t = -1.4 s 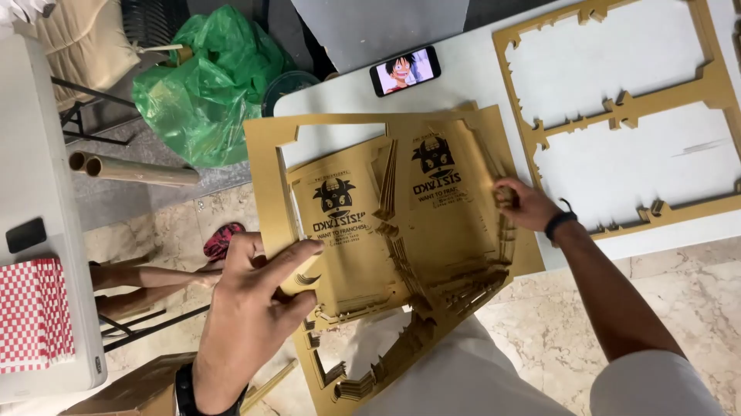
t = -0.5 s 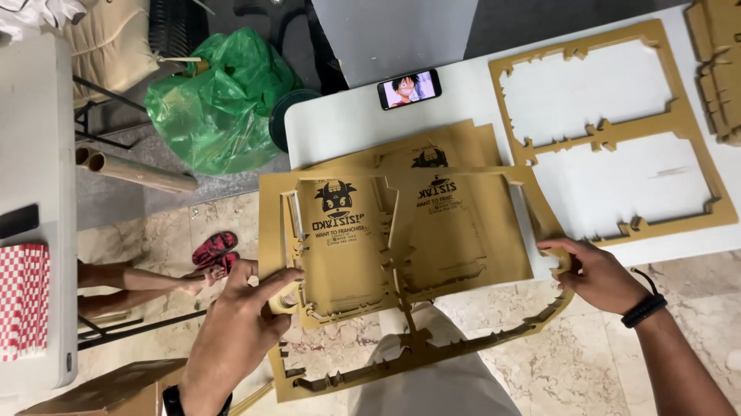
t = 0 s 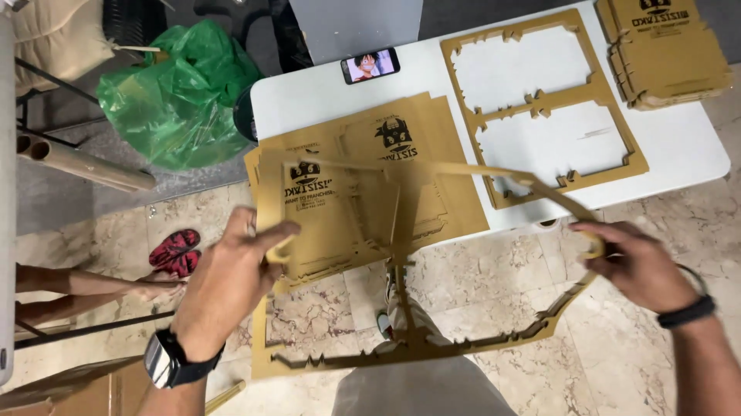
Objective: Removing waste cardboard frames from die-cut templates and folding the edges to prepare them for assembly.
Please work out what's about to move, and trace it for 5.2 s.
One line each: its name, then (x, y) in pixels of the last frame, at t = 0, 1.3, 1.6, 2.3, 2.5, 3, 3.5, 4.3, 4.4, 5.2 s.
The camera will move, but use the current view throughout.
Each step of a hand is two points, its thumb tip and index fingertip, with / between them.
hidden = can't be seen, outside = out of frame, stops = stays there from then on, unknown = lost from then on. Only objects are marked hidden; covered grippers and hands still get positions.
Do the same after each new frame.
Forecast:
bunch of brown cardboard waste frames: (402, 263) (515, 108) (585, 63) (585, 65) (587, 68) (581, 75) (566, 85) (541, 106) stops
right hand: (586, 268)/(575, 230) (572, 192)/(584, 182) (571, 187)/(582, 174) (571, 181)/(581, 174) (570, 179)/(582, 175) (564, 181)/(577, 178) (560, 184)/(574, 178) (555, 185)/(569, 179) stops

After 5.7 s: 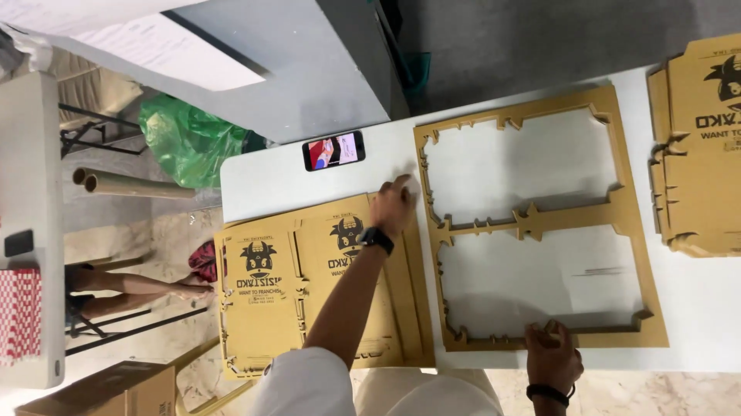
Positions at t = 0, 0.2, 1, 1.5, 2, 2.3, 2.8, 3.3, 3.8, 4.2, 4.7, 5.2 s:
left hand: (409, 190)/(412, 176) (432, 200)/(433, 179) (424, 205)/(430, 201) (432, 214)/(433, 182) (434, 215)/(433, 217) (437, 213)/(427, 188) (428, 209)/(432, 200) (429, 205)/(431, 195) (440, 210)/(434, 194) (439, 198)/(433, 173) (455, 243)/(448, 251) (452, 241)/(451, 246)
right hand: (530, 329)/(554, 324) (527, 327)/(547, 325) (530, 329)/(547, 327) (529, 330)/(549, 324) (531, 329)/(547, 324) (529, 330)/(550, 323) (529, 330)/(549, 324) (556, 320)/(588, 311) (570, 226)/(559, 207) stops

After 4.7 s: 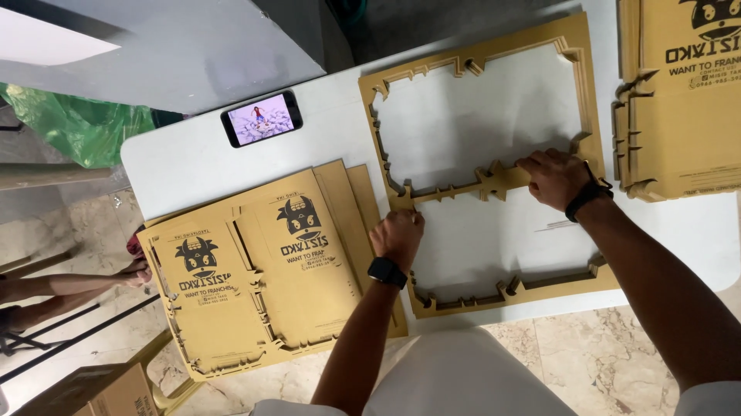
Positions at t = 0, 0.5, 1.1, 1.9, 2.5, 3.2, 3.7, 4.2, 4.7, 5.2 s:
left hand: (416, 217)/(410, 226) (413, 218)/(413, 222) (412, 205)/(411, 199) (422, 208)/(419, 193) (413, 201)/(422, 184) (418, 214)/(412, 186) (429, 213)/(396, 159) (380, 155)/(375, 151) (404, 206)/(404, 184) (411, 213)/(407, 186)

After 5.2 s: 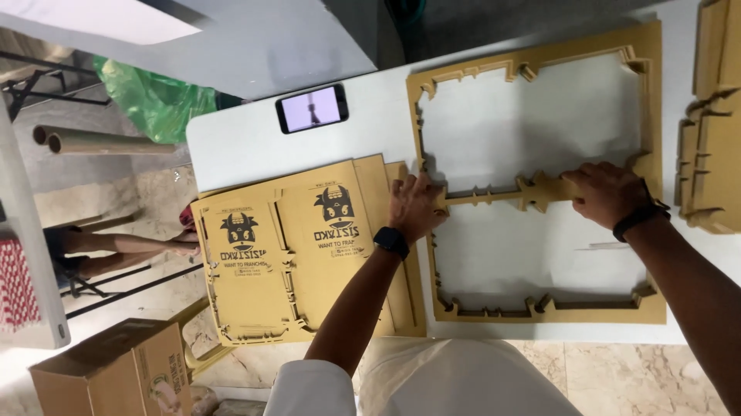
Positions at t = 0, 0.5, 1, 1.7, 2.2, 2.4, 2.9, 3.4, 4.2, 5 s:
left hand: (444, 214)/(443, 187) (440, 212)/(435, 188) (432, 207)/(438, 186) (437, 212)/(435, 193) (437, 212)/(436, 193) (437, 213)/(437, 191) (434, 209)/(436, 190) (434, 201)/(442, 184) (436, 207)/(441, 192) (443, 213)/(440, 195)
right hand: (578, 199)/(564, 177) (578, 200)/(566, 177) (578, 199)/(567, 175) (571, 198)/(563, 174) (578, 201)/(565, 172) (578, 196)/(566, 176) (555, 115)/(566, 109) (529, 72)/(542, 71) (545, 62)/(557, 56) (530, 150)/(544, 140)

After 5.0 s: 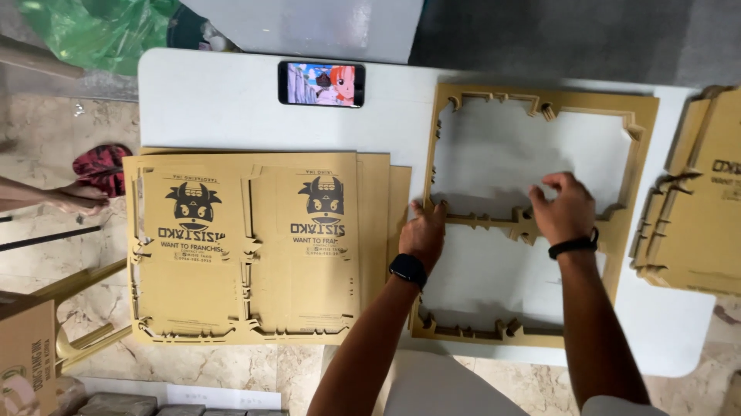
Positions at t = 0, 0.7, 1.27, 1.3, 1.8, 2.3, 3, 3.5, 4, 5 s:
left hand: (437, 232)/(438, 213) (437, 227)/(437, 214) (427, 239)/(438, 210) (428, 238)/(438, 211) (417, 249)/(421, 251) (417, 247)/(423, 246) (416, 280)/(421, 262) (431, 285)/(429, 267) (445, 300)/(437, 273) (446, 294)/(442, 265)
right hand: (533, 189)/(547, 183) (518, 212)/(535, 197) (513, 214)/(533, 196) (514, 214)/(533, 196) (512, 215)/(530, 200) (511, 216)/(528, 200) (514, 212)/(527, 204) stops

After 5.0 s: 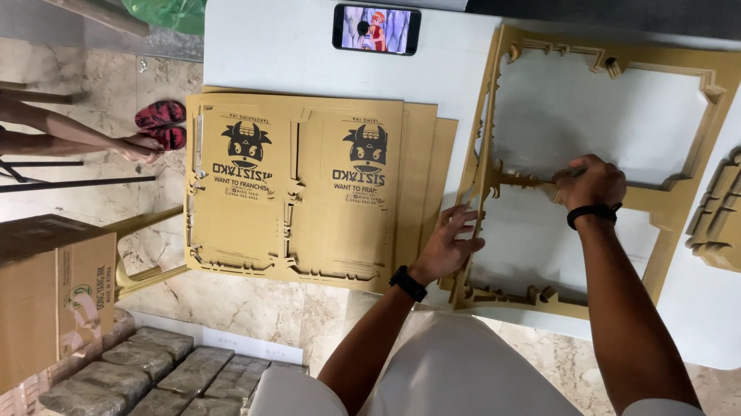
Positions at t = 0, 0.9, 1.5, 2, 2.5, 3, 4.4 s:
bunch of brown cardboard waste frames: (579, 187) (579, 190) (575, 190) (577, 189) (573, 189) (573, 195) (557, 198)
left hand: (482, 244)/(480, 217) (485, 191)/(483, 187) (464, 183)/(457, 148) (462, 237)/(448, 238) (451, 238)/(451, 243) (450, 245)/(450, 242) (449, 264)/(450, 254)
right hand: (561, 177)/(571, 168) (564, 175)/(570, 172) (565, 172)/(569, 170) (562, 172)/(569, 171) (566, 173)/(590, 168) (560, 303)/(584, 292) (444, 281)/(458, 280)

